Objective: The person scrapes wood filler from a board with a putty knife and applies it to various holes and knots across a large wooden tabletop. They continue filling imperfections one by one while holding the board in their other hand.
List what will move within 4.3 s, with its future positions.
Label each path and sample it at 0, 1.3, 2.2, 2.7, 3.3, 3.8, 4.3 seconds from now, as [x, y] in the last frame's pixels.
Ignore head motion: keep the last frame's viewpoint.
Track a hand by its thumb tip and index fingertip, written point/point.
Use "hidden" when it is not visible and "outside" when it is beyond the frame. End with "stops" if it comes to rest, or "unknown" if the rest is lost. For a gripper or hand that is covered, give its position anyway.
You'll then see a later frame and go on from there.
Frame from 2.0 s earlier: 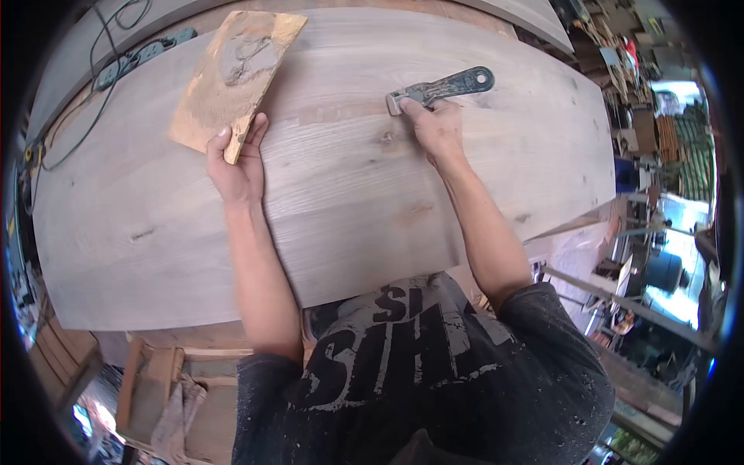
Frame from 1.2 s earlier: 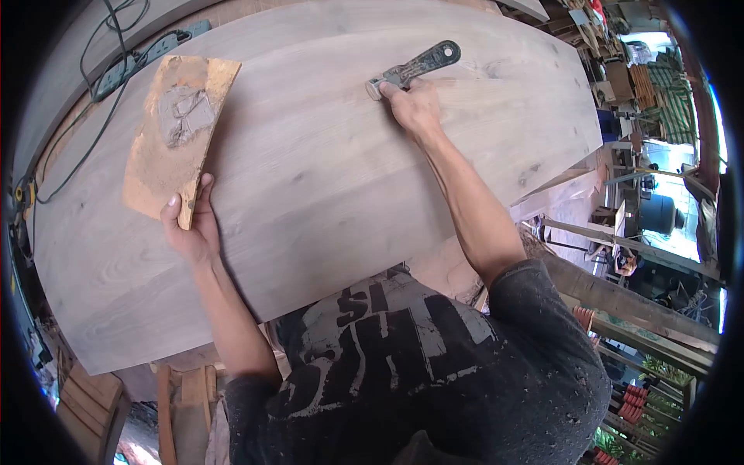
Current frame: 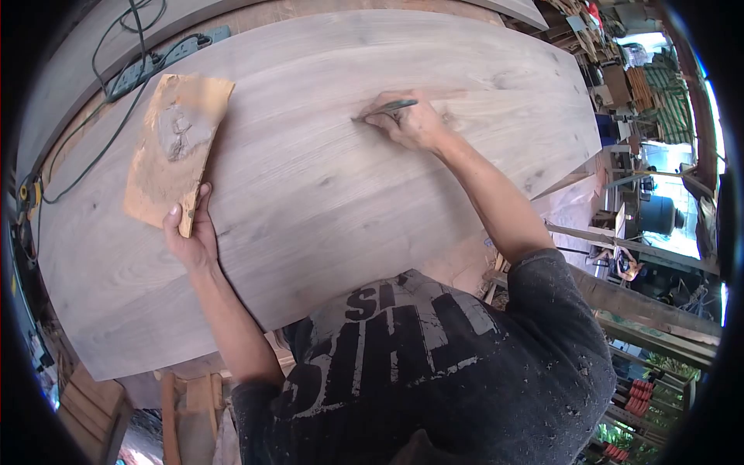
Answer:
putty knife: [384, 108] [437, 90] [348, 92] [334, 127] [308, 143] [278, 154] [266, 190]
right hand: [377, 121]/[362, 111] [400, 101]/[405, 110] [322, 115]/[325, 116] [321, 124]/[318, 122] [307, 145]/[291, 134] [281, 153]/[265, 142] [273, 167]/[256, 160]

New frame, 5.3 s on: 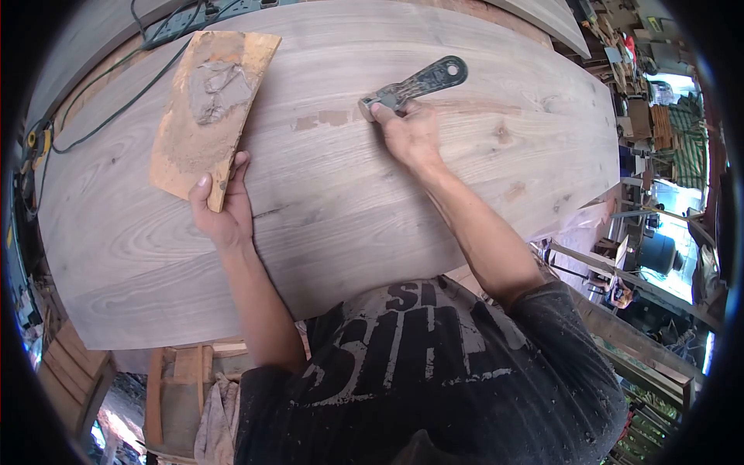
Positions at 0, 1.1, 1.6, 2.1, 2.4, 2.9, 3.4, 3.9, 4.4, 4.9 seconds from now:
wooden board with filler: [210, 114] [209, 117] [234, 112] [236, 108] [223, 119] [226, 120] [224, 120] [218, 122] stops
putty knife: [413, 87] [459, 153] [569, 151] [473, 75] [484, 77] [492, 57] [484, 46] [485, 37] [492, 76] [497, 87]
left hand: [204, 179]/[203, 144] [201, 185]/[206, 153] [214, 196]/[210, 150] [239, 178]/[232, 147] [235, 186]/[231, 157] [238, 184]/[227, 154] [234, 183]/[228, 153] stops
right hand: [380, 107]/[381, 107] [421, 157]/[409, 171] [540, 135]/[537, 130] [474, 76]/[469, 65] [476, 79]/[470, 70] [476, 64]/[473, 59] [467, 63]/[464, 62] [467, 56]/[465, 60] [485, 80]/[479, 73] [494, 81]/[488, 72]

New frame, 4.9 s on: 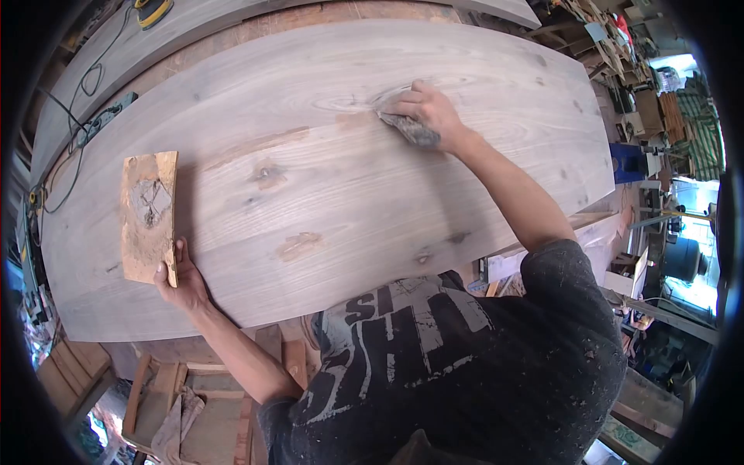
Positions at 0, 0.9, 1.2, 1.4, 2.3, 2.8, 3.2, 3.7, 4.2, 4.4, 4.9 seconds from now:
wooden board with filler: [149, 217] [150, 215] [150, 215] [148, 214] [147, 217] [148, 214] [149, 212] [181, 212] [346, 189] [349, 186] [330, 186]
putty knife: [408, 128] [400, 90] [380, 89] [364, 96] [408, 140] [431, 87] [402, 89] [456, 139] [479, 230] [465, 221] [522, 169]
left hand: [160, 265]/[161, 241] [159, 265]/[160, 240] [159, 264]/[160, 239] [159, 264]/[160, 238] [159, 266]/[161, 241] [159, 264]/[162, 240] [158, 266]/[161, 240] [193, 274]/[191, 243] [342, 246]/[335, 202] [337, 248]/[331, 206] [309, 249]/[296, 211]
right hand: [402, 122]/[394, 112] [376, 113]/[375, 113] [357, 117]/[359, 118] [349, 125]/[357, 128] [402, 127]/[393, 121] [405, 108]/[408, 110] [378, 116]/[386, 119] [422, 155]/[414, 159] [452, 210]/[433, 203] [447, 208]/[428, 198] [487, 207]/[478, 193]

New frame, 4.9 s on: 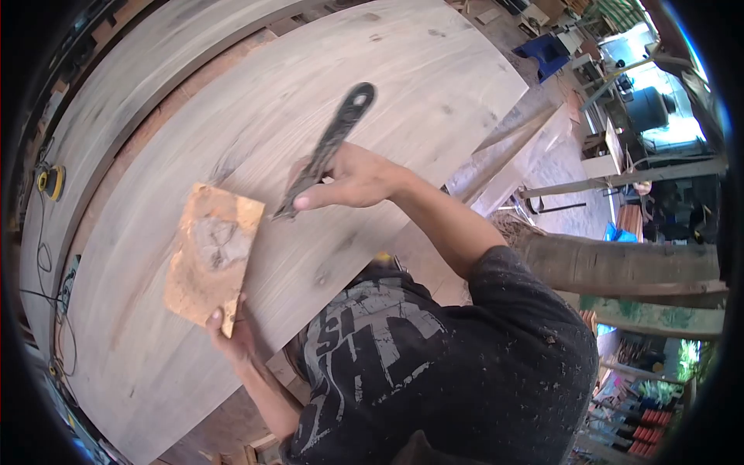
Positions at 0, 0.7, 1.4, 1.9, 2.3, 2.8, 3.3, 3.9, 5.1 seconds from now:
wooden board with filler: [213, 256] [189, 382] [186, 390] [185, 390] [184, 390] [185, 391] [184, 392] [184, 391] hidden
putty knife: [325, 151] [296, 90] [319, 120] [310, 105] [294, 107] [250, 141] [243, 140] [226, 159] [316, 89]
left hand: [216, 312]/[204, 286] [230, 412]/[216, 392] [223, 418]/[207, 401] stops
right hand: [302, 212]/[298, 201] [286, 115]/[286, 112] [309, 127]/[301, 126] [303, 123]/[299, 121] [285, 128]/[281, 124] [241, 149]/[235, 150] [240, 145]/[231, 151] [228, 169]/[217, 174] [301, 117]/[306, 121]

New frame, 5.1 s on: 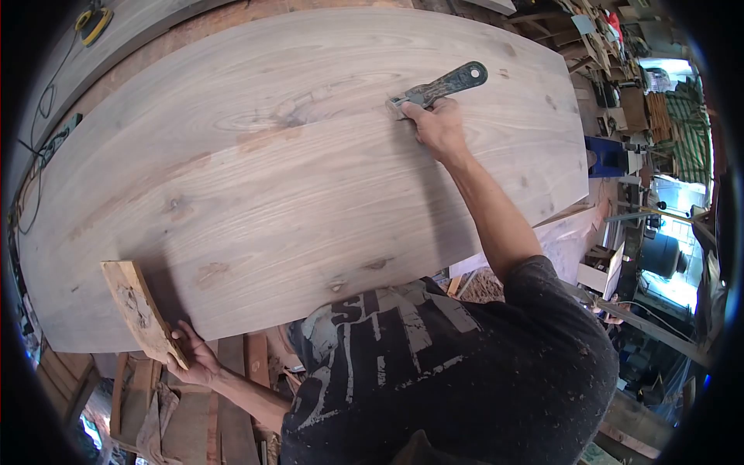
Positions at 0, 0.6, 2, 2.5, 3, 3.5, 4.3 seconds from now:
wooden board with filler: hidden [138, 313] [139, 315] [143, 312] [154, 321] [215, 335] [169, 375]
putty knife: [437, 90] [375, 58] [386, 55] [448, 145] [440, 178] [513, 177] [385, 128]
right hand: [406, 106]/[407, 112] [347, 82]/[353, 87] [352, 69]/[363, 76] [427, 146]/[426, 161] [422, 195]/[407, 198] [506, 185]/[490, 192] [372, 144]/[365, 144]

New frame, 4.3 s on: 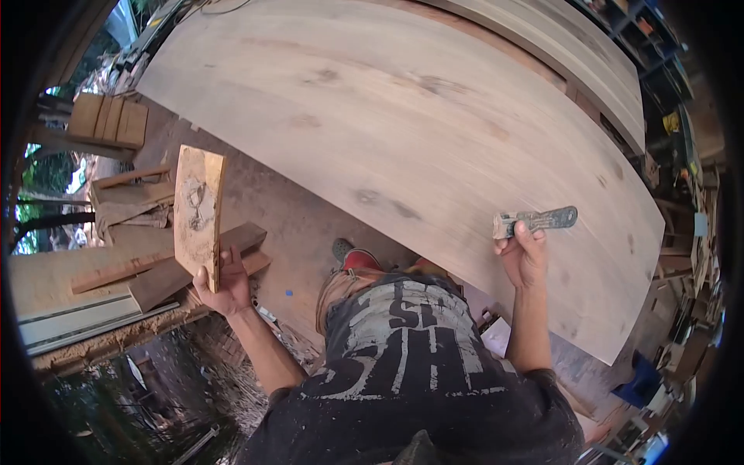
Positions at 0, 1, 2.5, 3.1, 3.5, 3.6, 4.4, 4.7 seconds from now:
wooden board with filler: [199, 214] [184, 211] [203, 190] stops
putty knife: [535, 221] [461, 127] [488, 267] [501, 264] [429, 279] [450, 271] [393, 263] [354, 291]
left hand: [201, 273]/[201, 242] [185, 266]/[188, 238] [183, 237]/[196, 213] stops
right hand: [518, 224]/[514, 220] [439, 132]/[447, 129] [454, 257]/[456, 263] [462, 253]/[466, 253] [432, 266]/[431, 256] [437, 266]/[439, 258] [364, 251]/[369, 247] [357, 283]/[356, 266]

